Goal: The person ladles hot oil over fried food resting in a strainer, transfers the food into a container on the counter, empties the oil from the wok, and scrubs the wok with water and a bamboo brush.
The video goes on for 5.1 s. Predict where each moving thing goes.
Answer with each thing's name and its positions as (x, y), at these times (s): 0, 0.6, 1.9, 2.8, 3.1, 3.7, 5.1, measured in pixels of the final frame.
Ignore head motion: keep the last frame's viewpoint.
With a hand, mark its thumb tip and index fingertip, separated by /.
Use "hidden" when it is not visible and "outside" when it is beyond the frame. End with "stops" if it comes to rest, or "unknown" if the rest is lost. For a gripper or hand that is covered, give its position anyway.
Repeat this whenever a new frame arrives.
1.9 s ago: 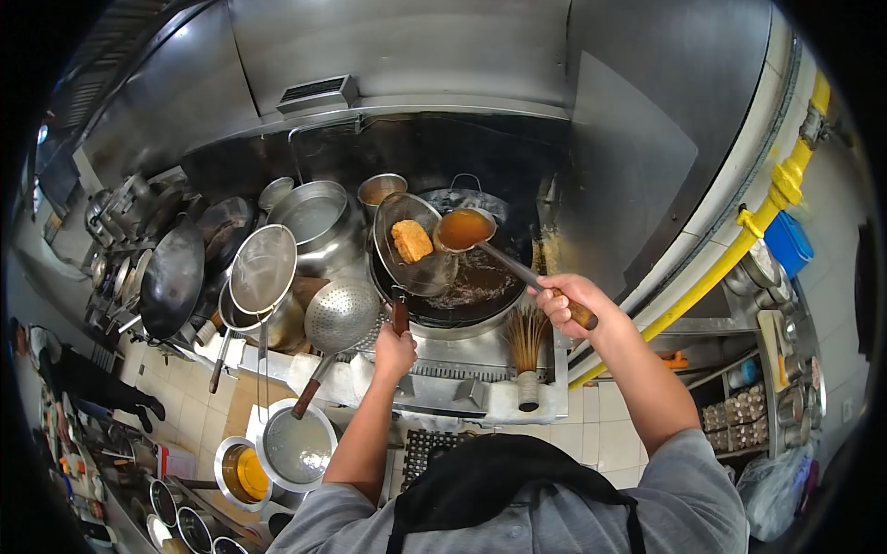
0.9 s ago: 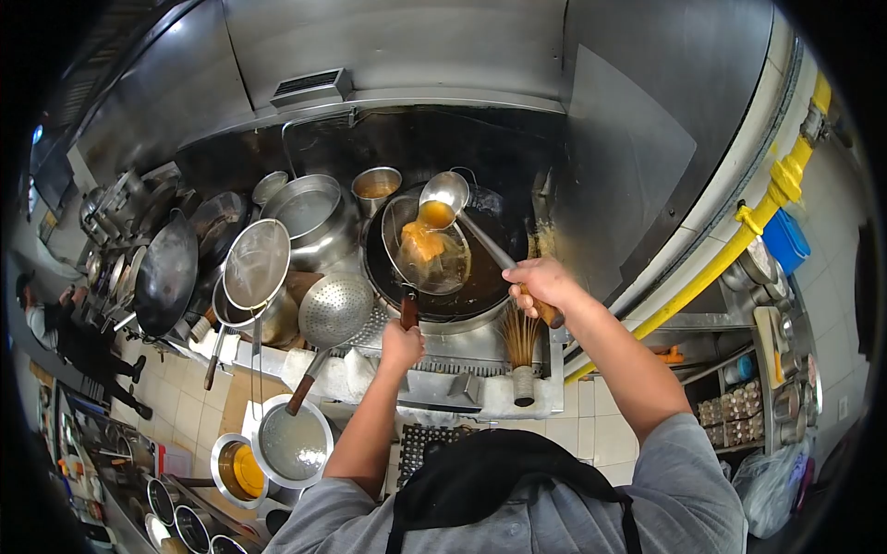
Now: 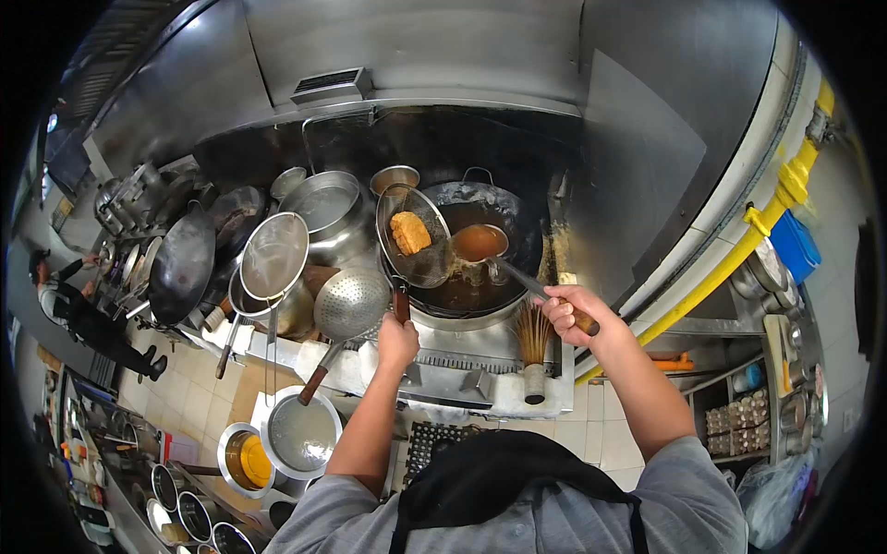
wire mesh strainer with wooden handle: (413, 237) (442, 244) (456, 246) (456, 246) (456, 246) (461, 239) (443, 247)
long steel ladle: (480, 244) (473, 200) (493, 203) (512, 224) (539, 225) (547, 234) (476, 197)
golden fried piece of food: (409, 233) (440, 240) (458, 240) (458, 240) (458, 240) (465, 238) (443, 240)
left hand: (403, 321)/(399, 318) (433, 324)/(432, 323) (488, 439)/(486, 444) (497, 436)/(501, 426) (420, 399)/(426, 399) (437, 279)/(443, 286) (428, 327)/(427, 331)
right hand: (548, 289)/(545, 299) (528, 270)/(535, 278) (550, 301)/(548, 297) (568, 317)/(567, 316) (576, 328)/(578, 333) (569, 346)/(569, 347) (543, 334)/(549, 304)

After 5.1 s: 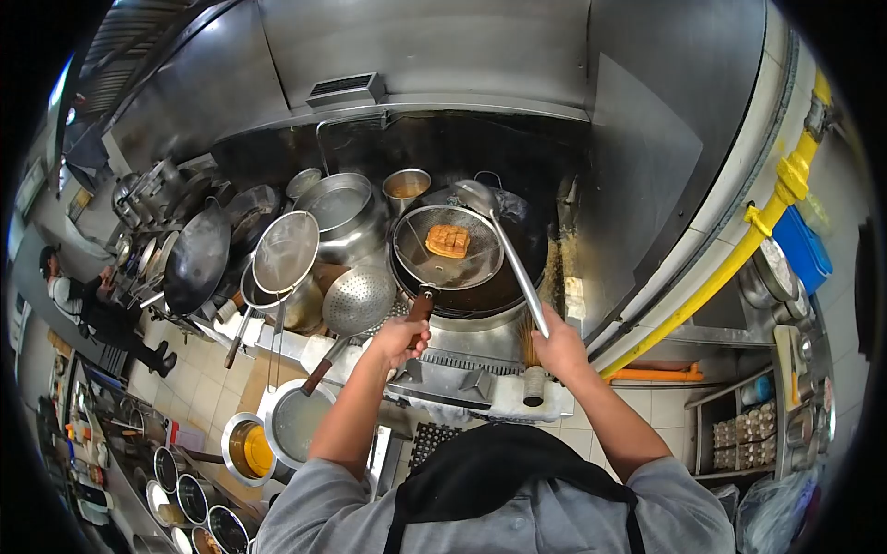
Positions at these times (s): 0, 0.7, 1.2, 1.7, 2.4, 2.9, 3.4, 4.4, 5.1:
long steel ladle: (475, 198) (476, 234) (468, 234) (470, 237) (489, 235) (491, 237) (485, 241) stops
left hand: (427, 323)/(426, 327) (411, 331)/(409, 334) (407, 332)/(410, 336) (410, 324)/(410, 328) stops
right hand: (539, 334)/(546, 304) (525, 367)/(534, 342) (517, 370)/(527, 345) (514, 370)/(526, 348) (518, 367)/(524, 353) stops

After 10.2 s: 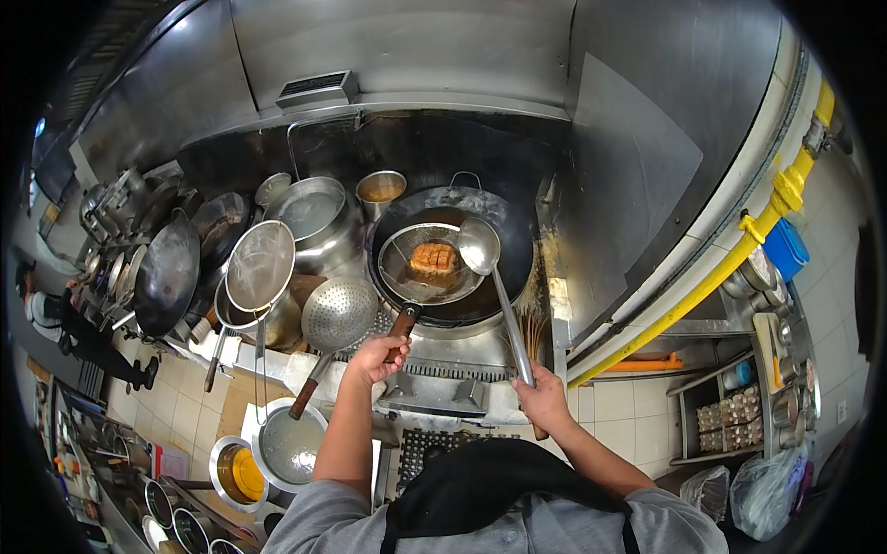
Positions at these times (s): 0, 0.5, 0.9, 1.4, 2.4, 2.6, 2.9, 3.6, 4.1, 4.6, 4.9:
wire mesh strainer with wooden handle: (431, 263) (430, 263) (430, 264) (430, 263) (453, 249) (450, 259) (451, 245) (443, 243) (442, 232) (446, 255) (439, 257)
long steel ladle: (478, 245) (473, 248) (473, 248) (473, 249) (454, 240) (464, 224) (468, 201) (474, 202) (476, 201) (462, 225) (459, 217)
golden fried piece of food: (434, 258) (431, 258) (431, 259) (431, 258) (452, 233) (459, 232) (443, 245) (438, 243) (437, 231) (458, 238) (441, 257)
left hand: (404, 339)/(408, 341) (403, 340)/(408, 341) (403, 339)/(408, 342) (403, 339)/(408, 342) (422, 331)/(420, 332) (421, 335)/(419, 336) (421, 336)/(417, 339) (417, 345)/(414, 346) (421, 339)/(418, 341) (418, 334)/(414, 338) (414, 330)/(412, 333)
right hand: (515, 383)/(519, 369) (513, 384)/(516, 370) (513, 385)/(515, 372) (512, 385)/(514, 375) (524, 324)/(527, 333) (518, 340)/(521, 328) (535, 358)/(545, 326) (533, 351)/(544, 324) (532, 346)/(536, 325) (520, 350)/(521, 338) (527, 356)/(535, 328)

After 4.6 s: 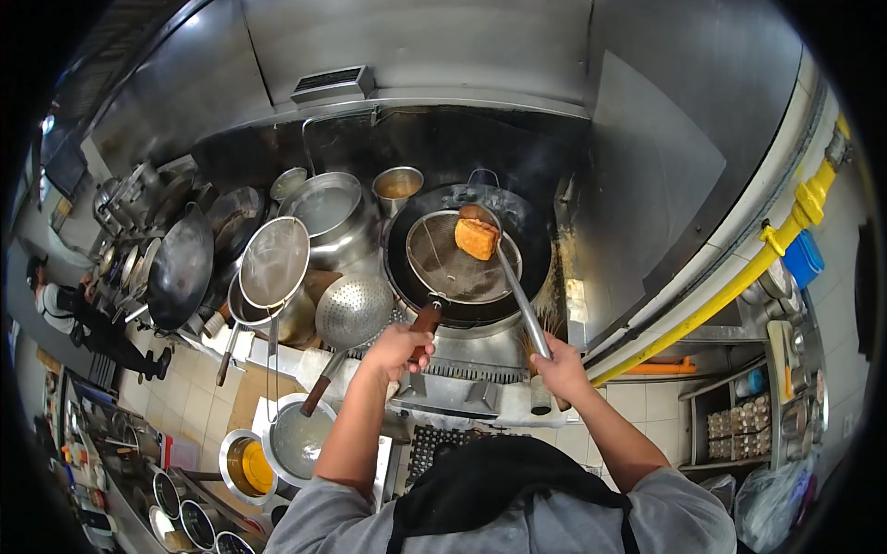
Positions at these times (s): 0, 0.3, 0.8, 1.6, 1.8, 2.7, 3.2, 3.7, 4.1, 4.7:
wire mesh strainer with wooden handle: (463, 256) (456, 257) (447, 261) stops
long steel ladle: (480, 226) (477, 217) (485, 230) (464, 245) (471, 251) (435, 269) (444, 276) (479, 240) (504, 244) (503, 247)
golden fried piece of food: (475, 238) (457, 257) (445, 264) (447, 264) (443, 265) (441, 251) (447, 254) stops
right hand: (535, 354)/(536, 342) (541, 361)/(551, 333) (539, 371)/(549, 344) (516, 341)/(517, 340) (525, 330)/(529, 336) (529, 387)/(533, 355) (535, 391)/(536, 359) (538, 397)/(549, 364) (545, 390)/(558, 363) (543, 388)/(553, 359)

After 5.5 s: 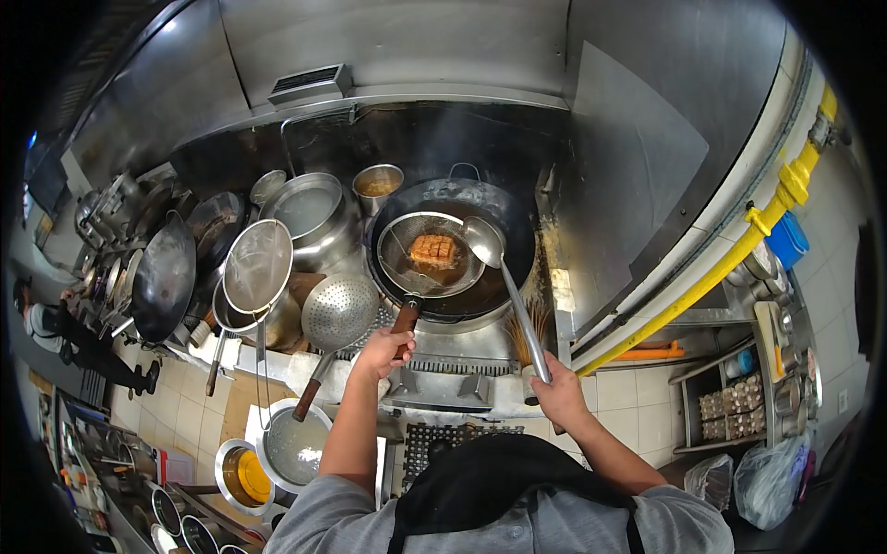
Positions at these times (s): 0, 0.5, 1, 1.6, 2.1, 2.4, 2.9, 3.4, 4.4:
wire mesh strainer with wooden handle: (431, 255) (430, 255) (432, 254) (429, 256) (430, 255) (444, 229) (443, 239) (389, 240) (432, 242)
long steel ladle: (484, 241) (480, 242) (473, 242) (508, 215) (494, 214) (466, 206) (444, 219) (492, 234) (459, 204)
golden fried piece of food: (432, 251) (432, 249) (433, 250) (432, 252) (431, 250) (446, 222) (444, 231) (383, 243) (425, 243)
left hand: (412, 334)/(411, 336) (412, 333)/(411, 335) (411, 333)/(410, 335) (410, 333)/(409, 335) (413, 334)/(411, 336) (419, 325)/(417, 325) (418, 322)/(414, 325) (389, 332)/(386, 336) (423, 316)/(422, 324)
right hand: (535, 378)/(543, 351) (533, 378)/(541, 350) (528, 380)/(537, 355) (544, 345)/(551, 326) (540, 342)/(544, 322) (523, 322)/(522, 322) (521, 341)/(525, 314) (525, 308)/(529, 315) (523, 249)/(529, 260)

